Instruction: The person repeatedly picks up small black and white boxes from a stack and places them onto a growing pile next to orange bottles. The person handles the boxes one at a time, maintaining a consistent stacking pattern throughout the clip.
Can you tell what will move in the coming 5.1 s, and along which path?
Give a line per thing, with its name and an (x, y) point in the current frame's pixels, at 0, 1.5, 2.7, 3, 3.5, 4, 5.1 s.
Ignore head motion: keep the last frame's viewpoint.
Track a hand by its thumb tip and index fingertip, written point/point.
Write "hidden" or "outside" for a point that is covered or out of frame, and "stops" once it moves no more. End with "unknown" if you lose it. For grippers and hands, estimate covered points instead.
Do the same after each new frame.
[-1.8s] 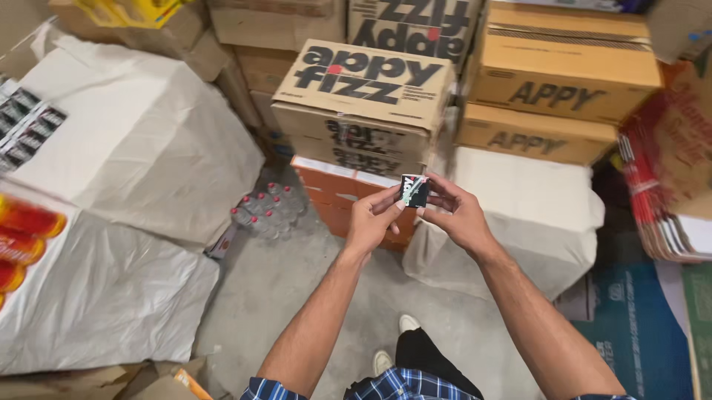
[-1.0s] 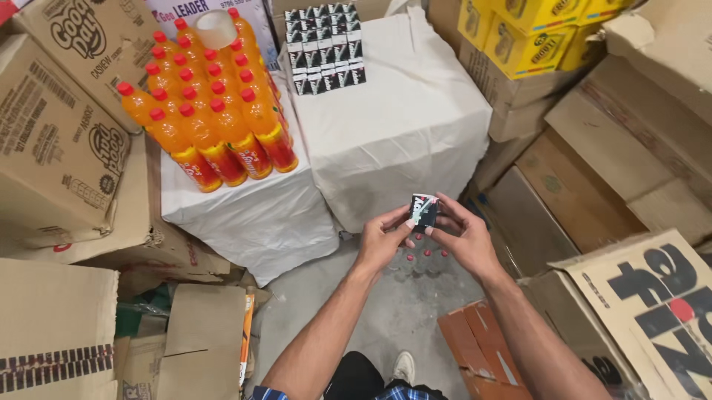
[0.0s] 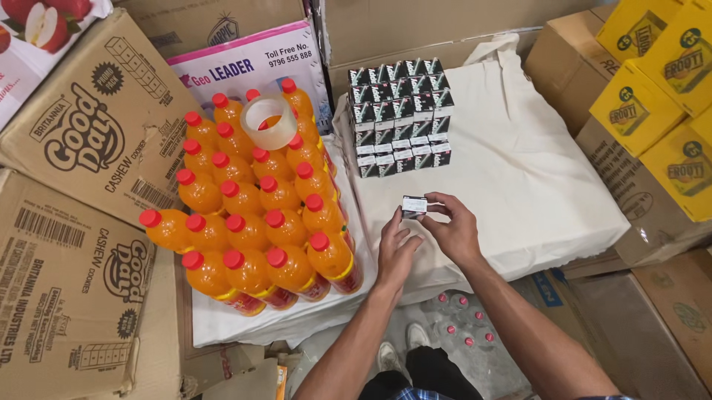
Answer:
small black and white Appy carton: (414, 207) (362, 148) (365, 139) stops
left hand: (422, 238)/(399, 207) (380, 158)/(351, 144) (470, 331)/(497, 286) outside outside unknown
right hand: (422, 220)/(427, 195) (372, 147)/(375, 134) (537, 349)/(572, 313) outside unknown

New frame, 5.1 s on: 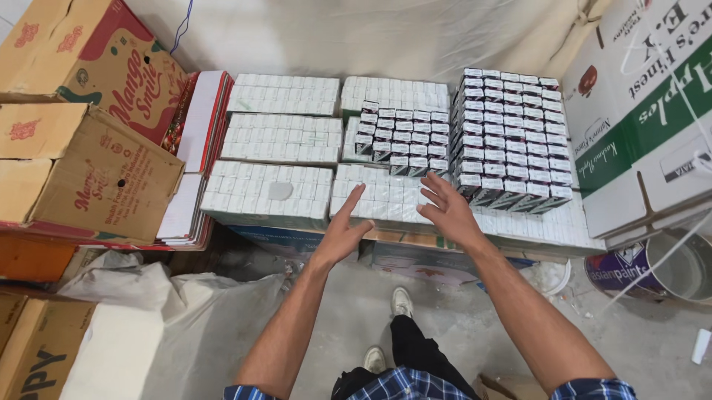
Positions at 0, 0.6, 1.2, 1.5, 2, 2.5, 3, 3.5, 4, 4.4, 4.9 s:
small black and white Appy carton: (398, 166) (398, 166) (395, 161) (376, 147) (290, 197) outside outside outside hidden hidden hidden
left hand: (371, 225)/(363, 185) (401, 186)/(385, 167) (401, 176)/(382, 155) (373, 157)/(363, 140) (289, 210)/(272, 196) outside outside outside unknown
right hand: (419, 211)/(431, 172) (406, 176)/(403, 157) (400, 171)/(404, 155) (385, 147)/(387, 132) (303, 215)/(284, 176) outside outside outside unknown

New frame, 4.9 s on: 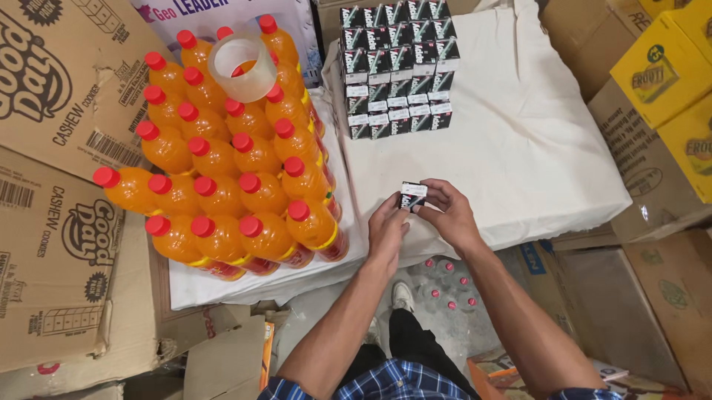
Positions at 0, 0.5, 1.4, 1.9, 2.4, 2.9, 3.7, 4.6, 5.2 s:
small black and white Appy carton: (413, 197) (389, 117) (380, 104) stops
left hand: (410, 209)/(398, 190) (404, 134)/(386, 121) (396, 138)/(381, 108) (400, 137)/(395, 94) (407, 214)/(419, 164) (463, 356)/(508, 312) outside unknown
right hand: (413, 212)/(420, 180) (400, 123)/(397, 98) (400, 111)/(397, 89) (414, 120)/(410, 84) (448, 195)/(453, 155) (535, 390)/(577, 350) outside unknown

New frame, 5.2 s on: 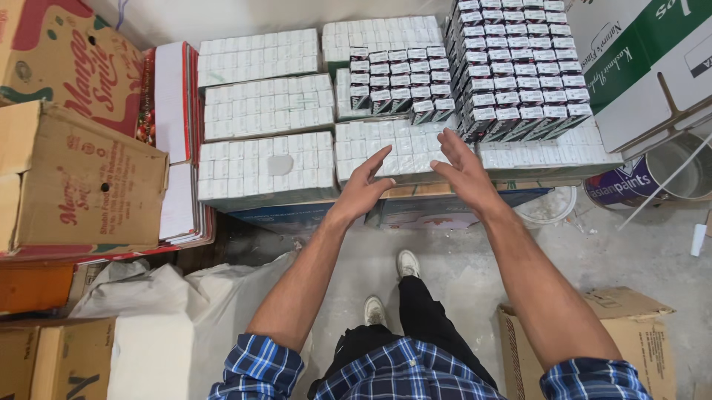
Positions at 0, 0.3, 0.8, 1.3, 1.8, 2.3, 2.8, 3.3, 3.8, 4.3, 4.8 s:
small black and white Appy carton: (422, 111) (422, 111) (422, 111) (415, 130) (374, 134) (267, 256) outside outside outside outside outside
left hand: (392, 184)/(392, 144) (415, 149)/(408, 123) (423, 128)/(408, 107) (419, 137)/(405, 122) (374, 149)/(362, 127) (270, 272)/(246, 259) outside outside outside outside outside
right hand: (432, 166)/(446, 129) (430, 143)/(441, 116) (430, 130)/(435, 109) (421, 143)/(422, 124) (381, 143)/(374, 122) (277, 259)/(256, 235) outside outside outside outside outside

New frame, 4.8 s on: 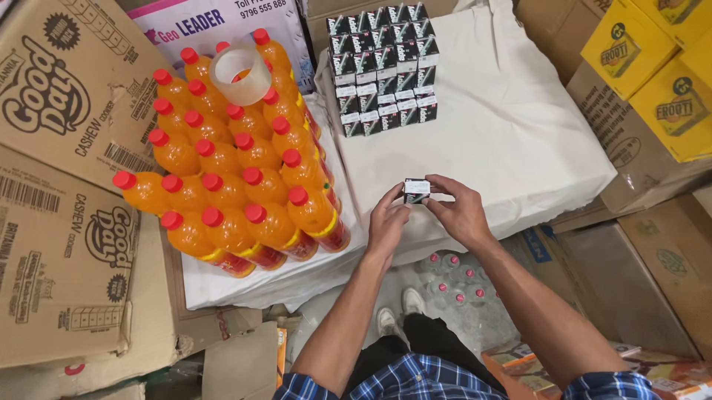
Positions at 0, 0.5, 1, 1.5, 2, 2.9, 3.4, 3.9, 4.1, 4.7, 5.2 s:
small black and white Appy carton: (416, 191) (396, 108) (387, 95) stops
left hand: (410, 208)/(402, 183) (400, 136)/(386, 121) (394, 110)/(381, 100) (395, 120)/(385, 100) (407, 156)/(408, 121) outside outside unknown
right hand: (427, 204)/(427, 178) (406, 112)/(405, 92) (396, 94)/(396, 80) (404, 95)/(401, 79) (449, 128)/(451, 101) outside outside unknown

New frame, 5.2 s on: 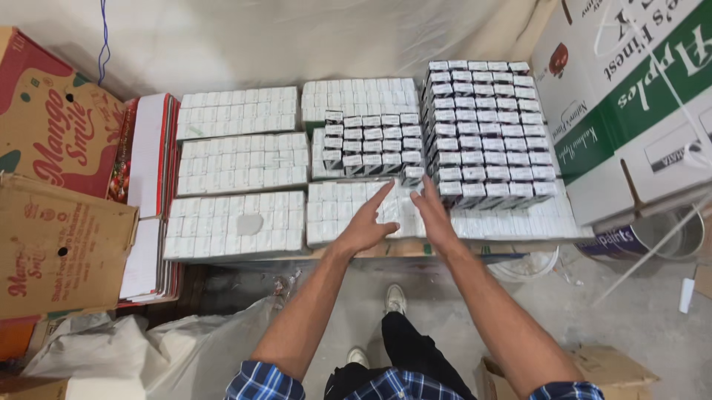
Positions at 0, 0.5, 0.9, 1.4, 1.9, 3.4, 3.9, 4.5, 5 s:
small black and white Appy carton: (413, 176) (410, 182) (390, 197) (338, 190) (231, 280) outside outside outside hidden
left hand: (398, 226)/(394, 181) (410, 209)/(400, 173) (386, 220)/(381, 185) (346, 199)/(331, 172) (214, 299)/(203, 280) outside unknown
right hand: (412, 193)/(426, 175) (400, 184)/(424, 171) (398, 206)/(403, 183) (348, 193)/(344, 176) (240, 293)/(220, 267) unknown

